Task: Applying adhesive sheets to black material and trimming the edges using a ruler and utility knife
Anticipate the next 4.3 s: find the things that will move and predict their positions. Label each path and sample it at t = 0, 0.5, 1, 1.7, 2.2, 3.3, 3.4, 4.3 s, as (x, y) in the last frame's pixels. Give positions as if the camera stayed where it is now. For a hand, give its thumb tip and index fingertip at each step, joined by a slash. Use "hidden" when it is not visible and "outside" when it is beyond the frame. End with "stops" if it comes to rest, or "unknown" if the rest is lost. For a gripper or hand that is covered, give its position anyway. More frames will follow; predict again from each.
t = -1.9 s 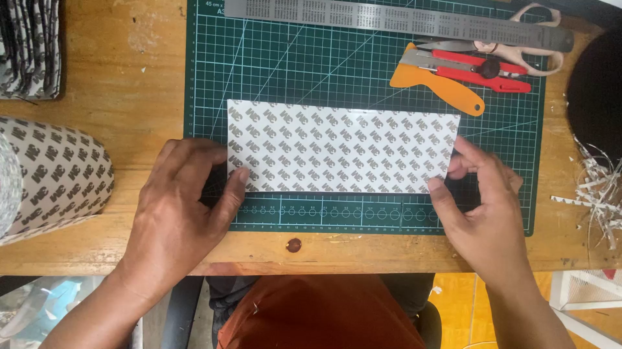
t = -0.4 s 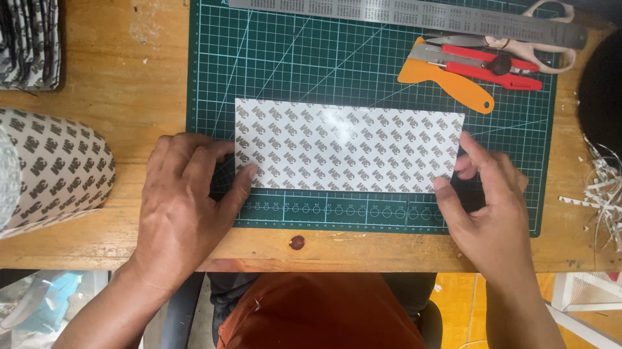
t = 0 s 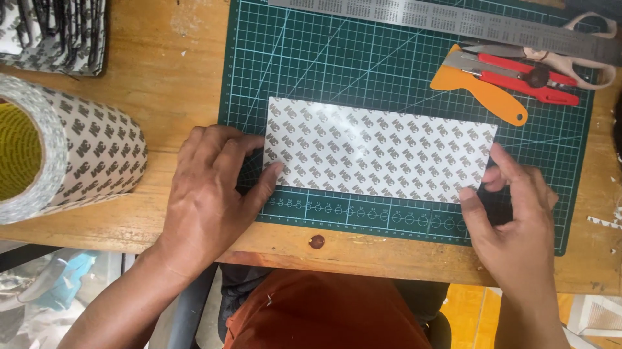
white 3M-printed adhesive sheet: (377, 152) (378, 153) (376, 152) (381, 153) (412, 120) (403, 21) (422, 12) (361, 25)
left hand: (281, 166)/(261, 142) (272, 165)/(260, 143) (275, 166)/(262, 140) (272, 163)/(261, 140) (263, 145)/(250, 124) (279, 41)/outside (325, 75)/(304, 27) (421, 171)/(417, 125)
right hand: (464, 195)/(491, 148) (465, 195)/(494, 148) (463, 195)/(494, 148) (473, 194)/(508, 150) (524, 166)/(572, 117) (523, 102)/(576, 63) (517, 98)/(569, 62) (436, 160)/(424, 118)

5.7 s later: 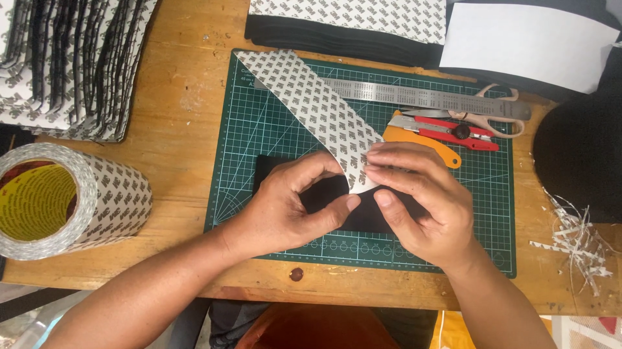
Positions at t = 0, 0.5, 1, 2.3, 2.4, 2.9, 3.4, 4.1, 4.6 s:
white 3M-printed adhesive sheet: (316, 110) (313, 106) (308, 106) (304, 106) (304, 106) (303, 107) (304, 107) (314, 106) (331, 126)
white peel-off backing paper: hidden hidden hidden hidden hidden hidden hidden (374, 180) (383, 163)
left hand: (355, 200)/(351, 182) (359, 197)/(355, 187) (362, 204)/(361, 201) (359, 208)/(361, 204) (360, 207)/(359, 205) (357, 206)/(360, 201) (358, 206)/(358, 209) (362, 205)/(360, 206) (358, 222)/(356, 222)
right hand: (381, 193)/(370, 173) (373, 190)/(369, 180) (371, 202)/(367, 185) (371, 193)/(369, 189) (372, 193)/(367, 189) (372, 193)/(367, 187) (373, 192)/(367, 187) (392, 169)/(389, 172) (413, 136)/(408, 140)

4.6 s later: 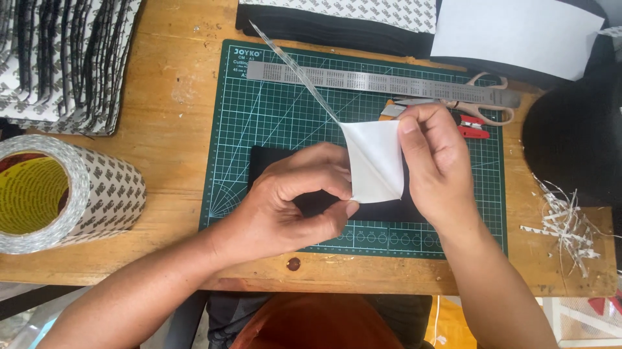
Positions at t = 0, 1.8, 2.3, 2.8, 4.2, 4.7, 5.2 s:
white 3M-printed adhesive sheet: (326, 111) (246, 213) (222, 186) (278, 160) (427, 140) (435, 120) (411, 121)
left hand: (355, 206)/(352, 205) (143, 179)/(145, 173) (109, 266)/(111, 257) (197, 253)/(190, 242) (264, 157)/(267, 133) (294, 108)/(293, 91) (267, 139)/(271, 135)

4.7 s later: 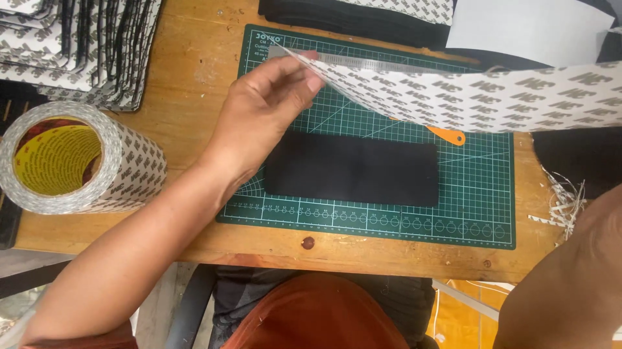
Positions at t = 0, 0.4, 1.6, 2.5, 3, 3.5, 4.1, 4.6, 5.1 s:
white 3M-printed adhesive sheet: (452, 99) (425, 105) (352, 154) (355, 160) stops
left hand: (316, 86)/(314, 70) (290, 113)/(292, 111) (255, 170)/(253, 164) (267, 173)/(263, 171) (269, 173)/(265, 172) (266, 175)/(260, 172) stops

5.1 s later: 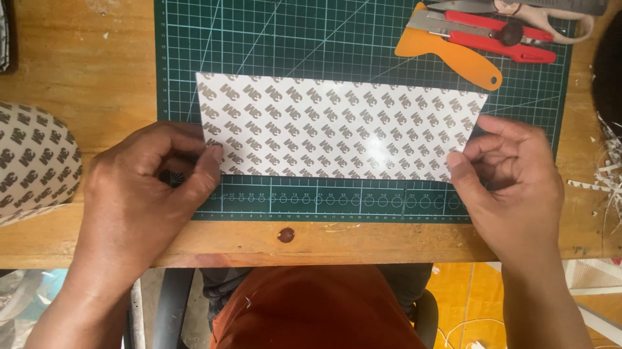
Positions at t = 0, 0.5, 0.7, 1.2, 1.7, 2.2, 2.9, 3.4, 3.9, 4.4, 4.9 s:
white 3M-printed adhesive sheet: (339, 130) (342, 130) (344, 131) (345, 131) (343, 129) (342, 128) (345, 129) (343, 129) (345, 127) (351, 125) (344, 129)
right hand: (451, 157)/(482, 122) (451, 157)/(485, 123) (451, 155)/(485, 123) (451, 154)/(486, 123) (453, 155)/(482, 126) (452, 156)/(483, 123) (465, 158)/(486, 129) (458, 157)/(481, 126) (460, 155)/(486, 123) (470, 159)/(497, 128) (457, 157)/(485, 124)

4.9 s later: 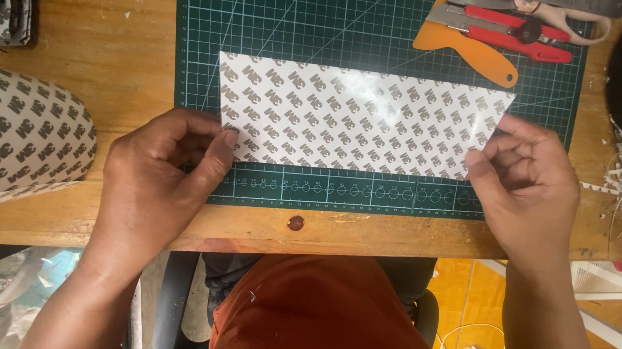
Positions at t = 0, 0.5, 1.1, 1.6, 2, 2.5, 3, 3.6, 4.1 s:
left hand: (233, 142)/(227, 141) (234, 143)/(224, 144) (236, 142)/(227, 146) (237, 144)/(229, 152) stops

